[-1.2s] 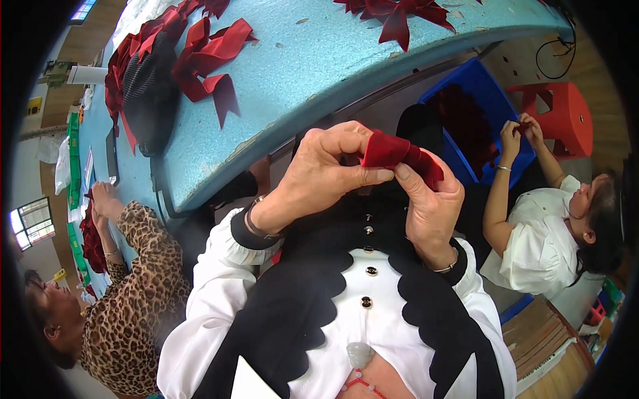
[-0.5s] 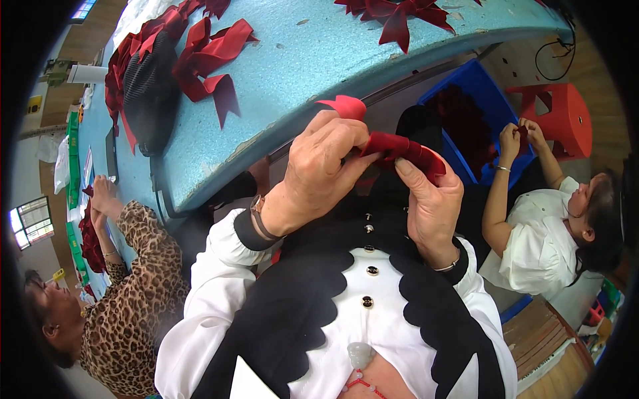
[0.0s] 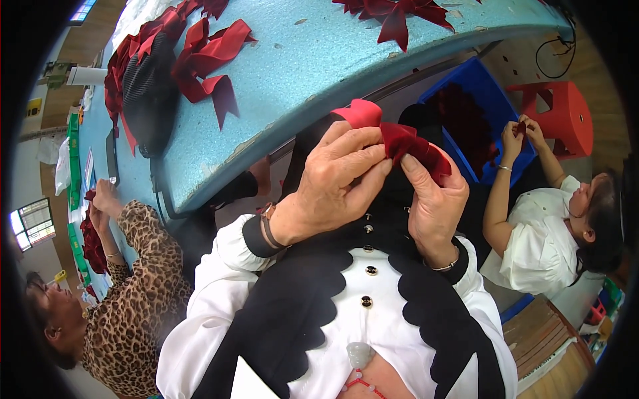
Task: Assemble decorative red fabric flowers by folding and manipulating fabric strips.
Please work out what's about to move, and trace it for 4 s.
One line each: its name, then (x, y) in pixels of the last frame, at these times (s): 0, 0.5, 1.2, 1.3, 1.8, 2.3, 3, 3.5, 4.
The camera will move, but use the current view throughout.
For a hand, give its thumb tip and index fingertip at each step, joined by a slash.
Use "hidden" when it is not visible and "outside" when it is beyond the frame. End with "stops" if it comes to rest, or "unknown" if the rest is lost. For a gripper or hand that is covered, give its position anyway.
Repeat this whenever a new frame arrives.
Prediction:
right hand: (403, 160)/(410, 139) (420, 168)/(415, 142) (414, 161)/(409, 136) (411, 161)/(408, 136) (408, 162)/(408, 137) (407, 158)/(408, 141) (391, 164)/(396, 140) (394, 168)/(399, 142) (397, 167)/(401, 145)

